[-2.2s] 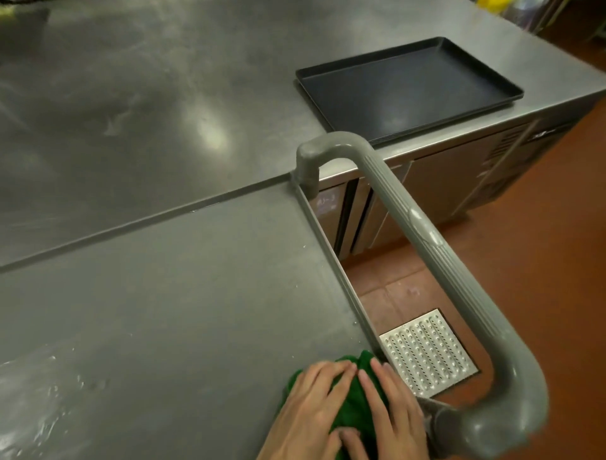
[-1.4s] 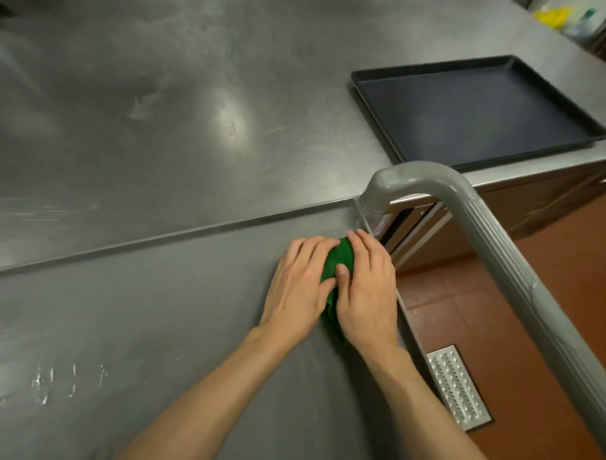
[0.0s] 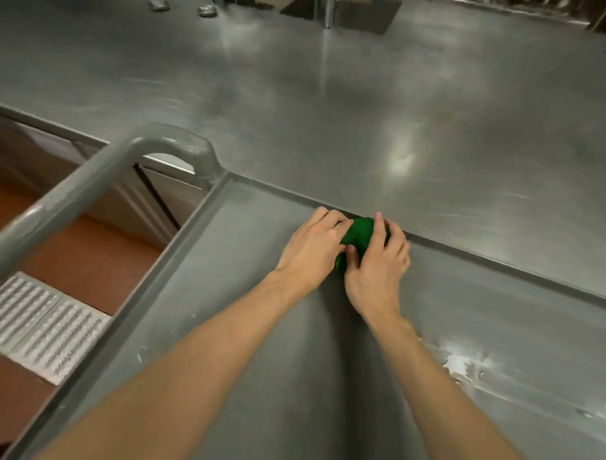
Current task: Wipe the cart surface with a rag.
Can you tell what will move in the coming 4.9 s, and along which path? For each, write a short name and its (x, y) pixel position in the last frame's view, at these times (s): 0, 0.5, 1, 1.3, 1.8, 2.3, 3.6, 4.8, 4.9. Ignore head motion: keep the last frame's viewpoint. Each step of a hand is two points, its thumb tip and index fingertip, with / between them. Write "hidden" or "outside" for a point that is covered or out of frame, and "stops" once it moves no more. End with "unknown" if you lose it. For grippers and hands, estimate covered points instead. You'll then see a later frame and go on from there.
green rag: (358, 237) (242, 198) (222, 209) (195, 240) (100, 364) outside (504, 455) outside outside
left hand: (341, 247)/(346, 220) (223, 200)/(230, 184) (207, 205)/(205, 187) (187, 242)/(178, 218) (92, 371)/(74, 338) outside outside/(480, 419) outside outside
right hand: (351, 250)/(380, 218) (235, 202)/(255, 168) (214, 209)/(224, 181) (187, 244)/(197, 213) (102, 367)/(114, 319) outside outside/(502, 413) outside outside

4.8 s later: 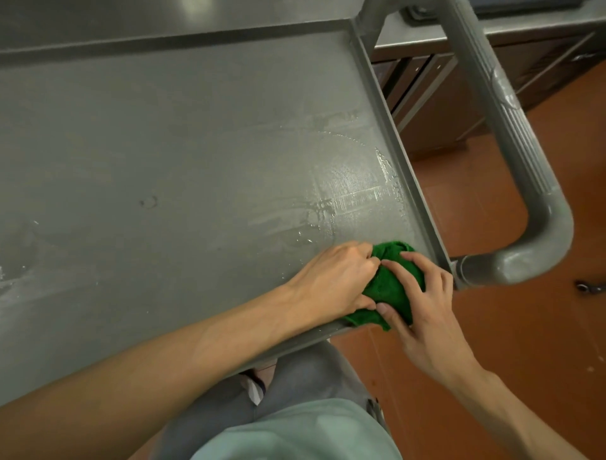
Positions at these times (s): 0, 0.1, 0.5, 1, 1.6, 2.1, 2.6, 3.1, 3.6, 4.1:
green rag: (386, 285) (380, 287) (341, 296) (186, 304) (21, 330) outside outside (219, 226) (377, 224) (366, 178)
left hand: (382, 302)/(373, 263) (377, 305)/(369, 265) (333, 308)/(334, 273) (176, 326)/(188, 281) (13, 374)/outside outside outside (211, 244)/(209, 207) (361, 226)/(374, 189) (353, 163)/(370, 133)
right hand: (378, 299)/(384, 262) (373, 302)/(378, 264) (333, 310)/(345, 270) (177, 337)/(193, 275) (19, 364)/(8, 302) outside outside (218, 233)/(228, 198) (364, 245)/(387, 196) (358, 183)/(382, 145)

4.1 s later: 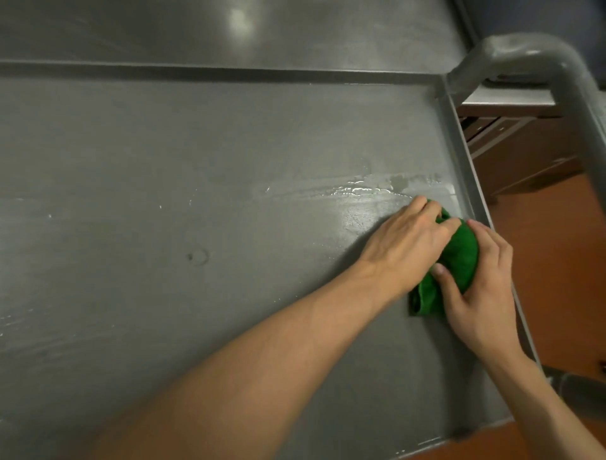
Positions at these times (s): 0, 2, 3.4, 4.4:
green rag: (447, 261) outside (366, 137) hidden
left hand: (435, 241)/(460, 210) outside (349, 132)/(350, 98) unknown
right hand: (436, 264)/(469, 224) outside (364, 142)/(376, 105) unknown

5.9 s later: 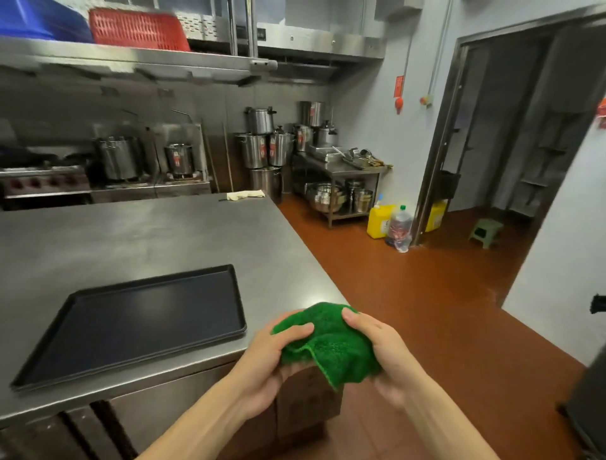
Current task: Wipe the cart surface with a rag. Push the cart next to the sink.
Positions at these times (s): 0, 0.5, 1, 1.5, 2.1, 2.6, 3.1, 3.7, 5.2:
green rag: (328, 343) (337, 247) (306, 213) (297, 202) (279, 222) (280, 233) (281, 230) (295, 206) hidden
left hand: (313, 329)/(315, 316) (338, 233)/(335, 229) (303, 207)/(298, 207) (293, 202)/(286, 205) (283, 222)/(274, 227) (281, 238)/(274, 241) (285, 238)/(276, 240) (292, 192)/(288, 195) (476, 234)/(460, 227)
right hand: (341, 315)/(331, 315) (344, 228)/(339, 235) (307, 201)/(301, 208) (296, 194)/(285, 202) (279, 221)/(266, 224) (280, 234)/(266, 235) (281, 231)/(268, 230) (278, 196)/(273, 197) (338, 198)/(334, 201)

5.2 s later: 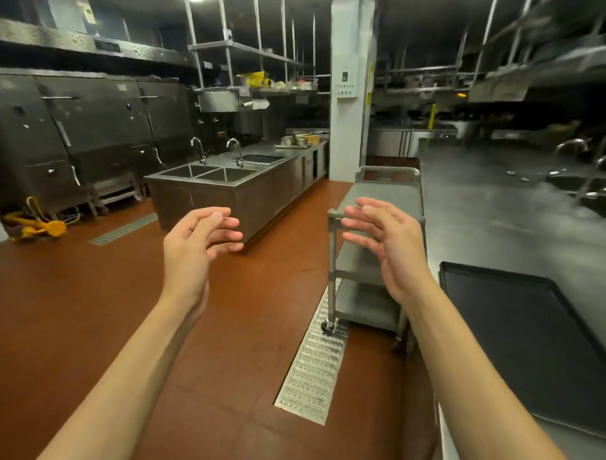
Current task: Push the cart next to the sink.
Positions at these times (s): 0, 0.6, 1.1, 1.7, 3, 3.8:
gray utility cart: (377, 228) (377, 228) (377, 228) (378, 208) (345, 200) (318, 188)
left hand: (215, 217)/(230, 212) (286, 154)/(293, 153) (318, 152)/(322, 152) (360, 207)/(356, 211) (308, 207)/(308, 208) (280, 190)/(280, 191)
right hand: (367, 208)/(358, 202) (371, 164)/(368, 161) (373, 153)/(372, 152) (371, 220)/(382, 222) (334, 212)/(340, 214) (298, 192)/(303, 195)

